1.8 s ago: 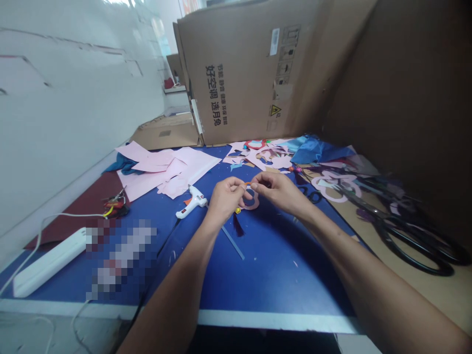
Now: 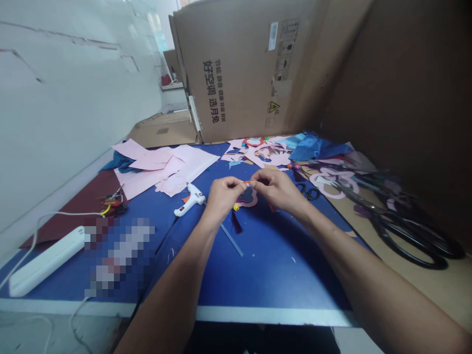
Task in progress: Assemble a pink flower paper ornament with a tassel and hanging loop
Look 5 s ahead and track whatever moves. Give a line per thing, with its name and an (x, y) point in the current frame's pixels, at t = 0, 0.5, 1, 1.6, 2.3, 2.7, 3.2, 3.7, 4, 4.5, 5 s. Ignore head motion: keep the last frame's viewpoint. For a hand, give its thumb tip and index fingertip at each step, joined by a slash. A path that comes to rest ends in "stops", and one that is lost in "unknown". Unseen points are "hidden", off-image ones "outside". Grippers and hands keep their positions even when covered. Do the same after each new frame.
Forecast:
orange cord: (249, 183) (255, 190) (267, 202) (274, 207) (247, 184) (247, 185) (247, 183) (246, 180) (245, 180) (246, 182) (251, 189)

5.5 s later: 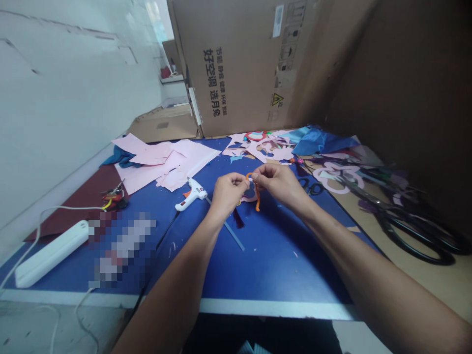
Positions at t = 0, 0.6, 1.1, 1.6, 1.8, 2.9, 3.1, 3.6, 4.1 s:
orange cord: (257, 191) (257, 193) (256, 192) (247, 169) (246, 173) (259, 167) (251, 175) (248, 178) (248, 179)
left hand: (248, 184)/(248, 184) (251, 183)/(251, 184) (251, 180)/(252, 184) (242, 172)/(242, 173) (245, 175)/(243, 175) (225, 169)/(225, 166) (245, 178)/(244, 170) (243, 177)/(245, 179) (244, 180)/(246, 181)
right hand: (250, 176)/(253, 180) (249, 175)/(253, 180) (248, 173)/(252, 178) (249, 174)/(255, 180) (246, 177)/(252, 183) (259, 168)/(265, 176) (254, 176)/(258, 183) (252, 177)/(253, 183) (250, 180)/(254, 186)

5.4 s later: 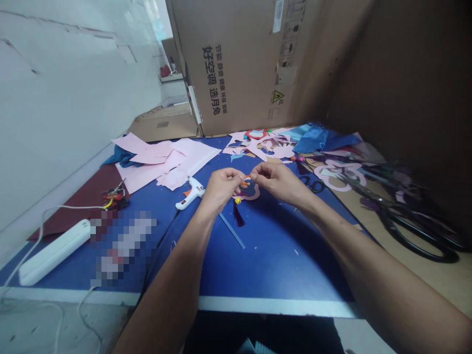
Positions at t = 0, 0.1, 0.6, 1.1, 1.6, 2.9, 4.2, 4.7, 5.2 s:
orange cord: (247, 178) (246, 181) (247, 181) (249, 176) (248, 179) (248, 177) (253, 171) (252, 169) (237, 162)
large black scissors: (399, 216) (399, 216) (399, 216) (399, 216) (399, 216) (399, 216) (399, 216) (390, 211) (351, 174)
left hand: (242, 177)/(246, 179) (243, 177)/(246, 180) (242, 179)/(245, 182) (243, 177)/(247, 179) (246, 177)/(248, 179) (241, 173)/(247, 167) (241, 174)/(242, 174) (239, 173)/(242, 173) (229, 169)/(229, 170)
right hand: (251, 176)/(253, 182) (250, 178)/(251, 183) (250, 180)/(251, 186) (252, 175)/(255, 180) (249, 178)/(252, 182) (253, 181)/(255, 185) (376, 180)/(368, 178) (413, 232)/(401, 207) (314, 180)/(317, 170)

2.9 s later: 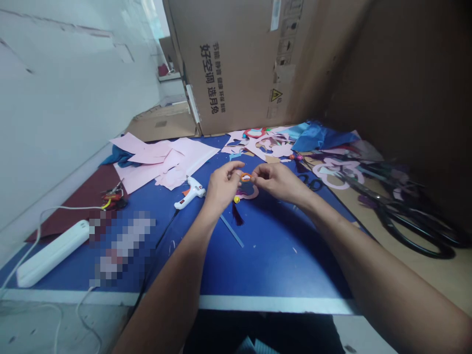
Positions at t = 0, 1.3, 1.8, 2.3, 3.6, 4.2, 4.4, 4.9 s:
orange cord: (247, 176) (252, 170) (251, 168) (235, 161) (230, 165) (232, 165) stops
large black scissors: (397, 213) (397, 213) (387, 208) (351, 170) (236, 194) (238, 193) (241, 192) (242, 192)
left hand: (239, 172)/(246, 166) (239, 173)/(240, 173) (238, 172)/(240, 172) (227, 168)/(227, 169) (228, 165)/(226, 169) (229, 167)/(228, 170) stops
right hand: (251, 180)/(253, 184) (374, 177)/(366, 176) (410, 229)/(398, 204) (312, 178)/(315, 168) (240, 193)/(242, 187) (240, 192)/(243, 190) stops

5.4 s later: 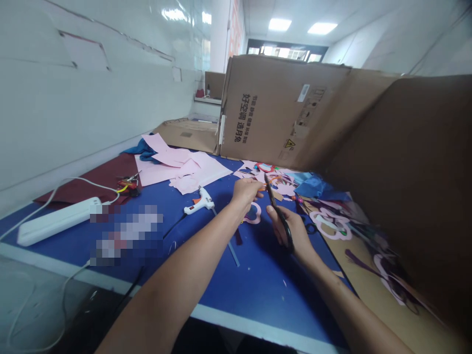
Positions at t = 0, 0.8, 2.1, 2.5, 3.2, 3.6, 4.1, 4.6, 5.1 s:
orange cord: (262, 187) (243, 194) (257, 191) (256, 194) stops
large black scissors: (274, 212) (286, 210) (313, 223) stops
left hand: (265, 186)/(263, 187) (245, 190)/(245, 192) (254, 195)/(254, 198) (251, 199)/(252, 201) (257, 202)/(255, 206) stops

